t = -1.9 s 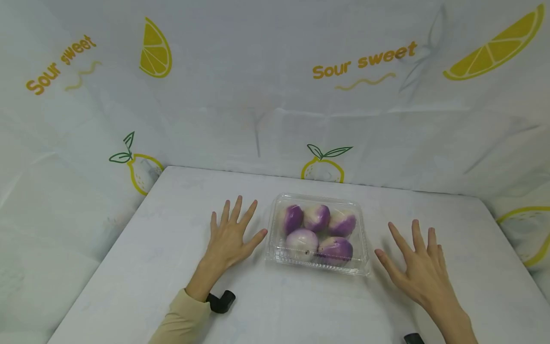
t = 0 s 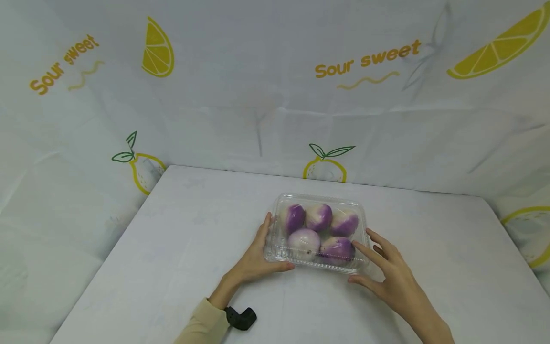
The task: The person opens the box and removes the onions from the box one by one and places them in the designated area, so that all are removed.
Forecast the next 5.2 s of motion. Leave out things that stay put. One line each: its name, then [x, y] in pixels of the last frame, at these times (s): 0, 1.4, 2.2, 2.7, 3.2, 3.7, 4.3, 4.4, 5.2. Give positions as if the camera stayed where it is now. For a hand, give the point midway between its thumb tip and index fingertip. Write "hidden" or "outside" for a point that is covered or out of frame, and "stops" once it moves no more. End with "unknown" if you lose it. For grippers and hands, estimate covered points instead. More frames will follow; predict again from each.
right hand: [359, 263] [333, 259] [321, 259] [320, 265] [320, 263] [319, 259] stops

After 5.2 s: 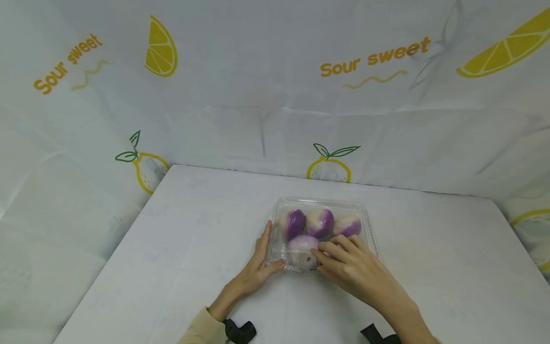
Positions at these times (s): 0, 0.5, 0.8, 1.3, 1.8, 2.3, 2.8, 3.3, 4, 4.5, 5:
left hand: [283, 241] [284, 241] [287, 246] [288, 247] [289, 252] unknown
right hand: [323, 261] [332, 254] [333, 250] [333, 252] [343, 238] [366, 207] [387, 195] [382, 203] [377, 219] [373, 221] [364, 246]

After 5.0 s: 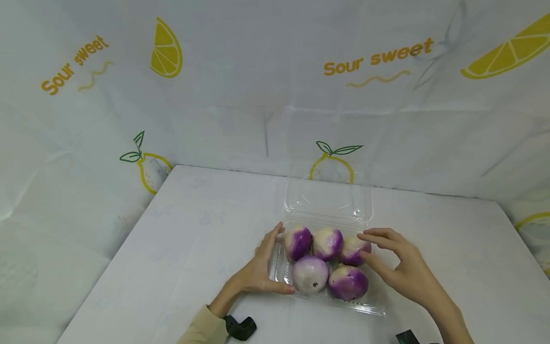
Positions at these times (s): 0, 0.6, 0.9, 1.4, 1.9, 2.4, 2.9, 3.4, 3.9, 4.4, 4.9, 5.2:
deep purple onion: [348, 283] [348, 283] [349, 282] [349, 282] [349, 282] [350, 281] [362, 268] [386, 256] [404, 247] stops
right hand: [367, 250] [351, 284] [348, 287] [350, 288] [348, 287] [352, 284] [370, 273] [393, 261] [415, 248] [415, 250] [412, 249] [410, 249]

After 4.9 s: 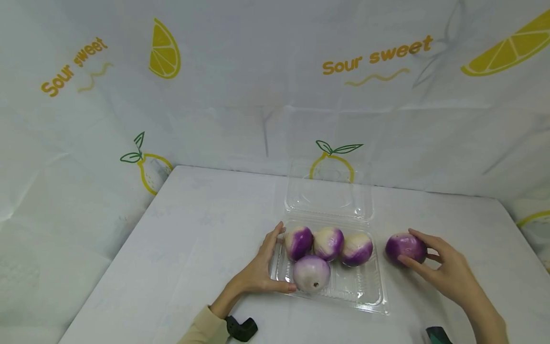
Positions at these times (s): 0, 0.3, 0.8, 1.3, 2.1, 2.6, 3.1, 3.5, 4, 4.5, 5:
right hand: [412, 248] [411, 248] [414, 244] [414, 247] [415, 245] [400, 245] [350, 267] [328, 277] [321, 281] [319, 279] [322, 274]

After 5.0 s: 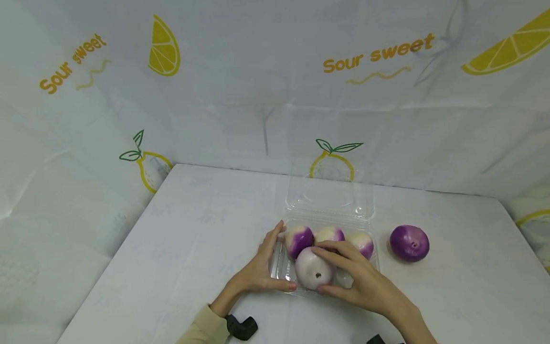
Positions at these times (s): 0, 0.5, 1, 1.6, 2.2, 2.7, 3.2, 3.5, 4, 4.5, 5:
pale lilac onion: [315, 268] [322, 262] [332, 254] [357, 246] [388, 239] [409, 238] [437, 238] [450, 240] [460, 245] [454, 252] [450, 253]
right hand: [322, 272] [328, 266] [340, 260] [369, 252] [403, 246] [425, 244] [453, 242] [464, 242] [475, 246] [472, 251] [467, 252]

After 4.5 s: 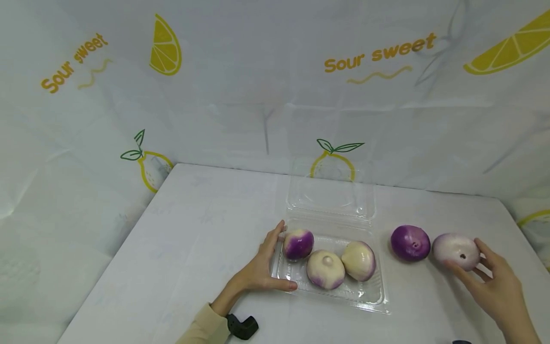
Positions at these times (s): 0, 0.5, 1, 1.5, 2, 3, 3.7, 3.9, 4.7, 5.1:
right hand: [473, 251] [468, 253] [469, 252] [466, 244] [440, 242] [376, 257] [365, 263] stops

